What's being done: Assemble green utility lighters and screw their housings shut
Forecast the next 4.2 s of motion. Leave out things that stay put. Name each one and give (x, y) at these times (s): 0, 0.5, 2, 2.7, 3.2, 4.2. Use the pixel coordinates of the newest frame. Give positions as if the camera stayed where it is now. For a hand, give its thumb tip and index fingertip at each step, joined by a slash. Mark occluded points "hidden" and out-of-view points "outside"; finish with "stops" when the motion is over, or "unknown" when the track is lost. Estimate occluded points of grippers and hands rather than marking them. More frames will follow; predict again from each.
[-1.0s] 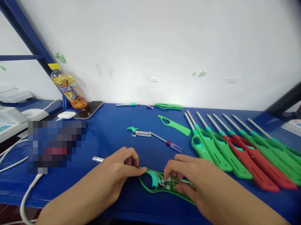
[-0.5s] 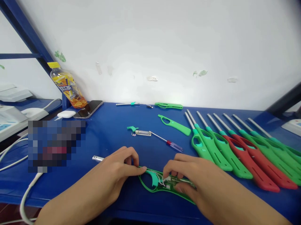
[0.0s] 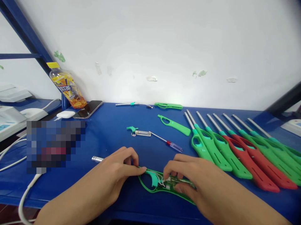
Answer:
left hand: (124, 168)/(147, 177) (125, 167)/(148, 177) (125, 170)/(149, 167) (124, 172)/(149, 169) (125, 170)/(150, 174) (138, 177)/(149, 182)
right hand: (175, 183)/(165, 185) (174, 186)/(166, 184) (175, 185)/(167, 181) (173, 184)/(160, 182) (172, 184)/(159, 183) (184, 140)/(180, 133)

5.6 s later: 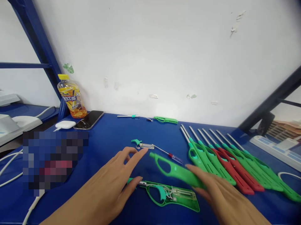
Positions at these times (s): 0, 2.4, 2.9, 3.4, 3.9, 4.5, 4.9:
green utility lighter with metal nozzle: (161, 192) (160, 192) (161, 193) (162, 193) (161, 190) (162, 183) (163, 176)
green lighter housing cover: (178, 171) (171, 193) (172, 193) (173, 194) (172, 192) (172, 186) (174, 178)
left hand: (137, 175)/(149, 150) (137, 181)/(144, 186) (139, 181)/(145, 187) (140, 182)/(146, 190) (139, 178)/(142, 189) (139, 176)/(147, 166) (128, 168)/(134, 169)
right hand: (204, 191)/(187, 166) outside/(174, 187) outside/(175, 193) (195, 218)/(178, 194) (197, 198)/(178, 191) (178, 198)/(178, 184) (178, 185)/(179, 183)

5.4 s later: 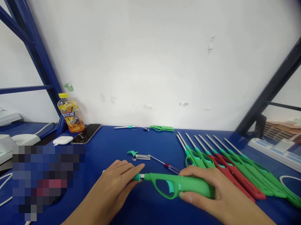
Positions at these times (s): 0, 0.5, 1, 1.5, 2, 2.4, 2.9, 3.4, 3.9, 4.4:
green utility lighter with metal nozzle: (168, 184) (172, 184) (170, 185) (163, 182) (161, 182) (163, 184) (160, 186) (149, 187) (145, 187) (145, 188)
green lighter housing cover: (180, 185) (184, 185) (182, 186) (174, 183) (171, 181) (177, 180) (175, 184) hidden hidden hidden
left hand: (136, 175)/(147, 166) (144, 178)/(150, 165) (137, 178)/(149, 169) (130, 173)/(146, 167) (131, 174)/(147, 168) (148, 183)/(156, 168) (149, 187)/(147, 200) (148, 194)/(156, 177) (147, 192)/(151, 171) (143, 181)/(146, 157)
right hand: (181, 192)/(178, 182) (185, 192)/(179, 176) (181, 189)/(178, 173) (170, 181)/(171, 173) (169, 178)/(168, 173) (175, 181)/(171, 167) (178, 188)/(172, 189) (174, 168)/(175, 176) (179, 171)/(179, 173) (178, 171)/(179, 172)

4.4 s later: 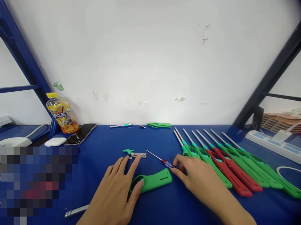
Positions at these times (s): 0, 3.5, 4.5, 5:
green utility lighter with metal nozzle: (139, 186) (147, 192) stops
left hand: (138, 179)/(141, 155) (144, 180)/(147, 164) (133, 177)/(144, 164) (132, 174)/(138, 170)

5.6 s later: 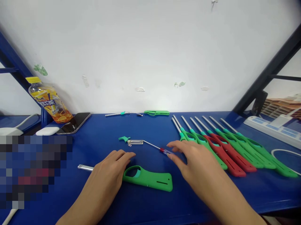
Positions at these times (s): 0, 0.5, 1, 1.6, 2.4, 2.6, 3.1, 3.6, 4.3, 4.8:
small screwdriver with clear and red handle: (161, 149) (160, 147) (171, 144) (165, 148) (161, 150) (161, 152) (161, 152) (159, 154) (199, 171) (195, 170)
left hand: (124, 160)/(135, 156) (127, 157)/(135, 156) (131, 157)/(139, 155) (133, 159)/(140, 156) (136, 164)/(146, 160) (136, 165)/(146, 160) (136, 167)/(148, 162) (137, 167)/(147, 156) (165, 179)/(177, 166) (166, 176)/(174, 160)
right hand: (172, 153)/(167, 149) (172, 150)/(171, 152) (186, 135)/(183, 130) (181, 138)/(177, 134) (174, 140)/(173, 137) (172, 140)/(172, 138) (172, 139)/(172, 138) (171, 142)/(168, 141) (195, 158)/(190, 158) (191, 157)/(190, 161)

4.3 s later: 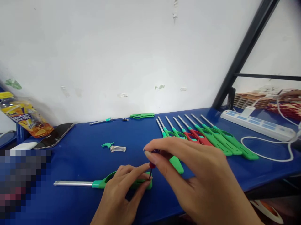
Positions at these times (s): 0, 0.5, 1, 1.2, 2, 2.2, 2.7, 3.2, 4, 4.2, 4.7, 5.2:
green utility lighter with metal nozzle: (120, 181) (121, 181) (120, 182) (121, 181) (105, 185) stops
small screwdriver with clear and red handle: (152, 165) (153, 165) (153, 164) (155, 162) (131, 161) (122, 161) (123, 161) (124, 159) (124, 157) (127, 157) (126, 158) (124, 159)
left hand: (143, 179)/(152, 164) (144, 176)/(149, 159) (146, 176)/(155, 162) (146, 175)/(155, 162) (126, 187)/(136, 172) (128, 189)/(136, 174) (131, 186)/(138, 172) stops
right hand: (153, 154)/(145, 154) (153, 154)/(150, 157) (154, 149)/(150, 153) (155, 149)/(151, 154) (128, 149)/(126, 154) (122, 150)/(114, 147) (126, 150)/(116, 144) (125, 153)/(115, 143) (129, 151)/(116, 142) (124, 151)/(117, 143) (127, 150)/(118, 143) (130, 151)/(115, 143)

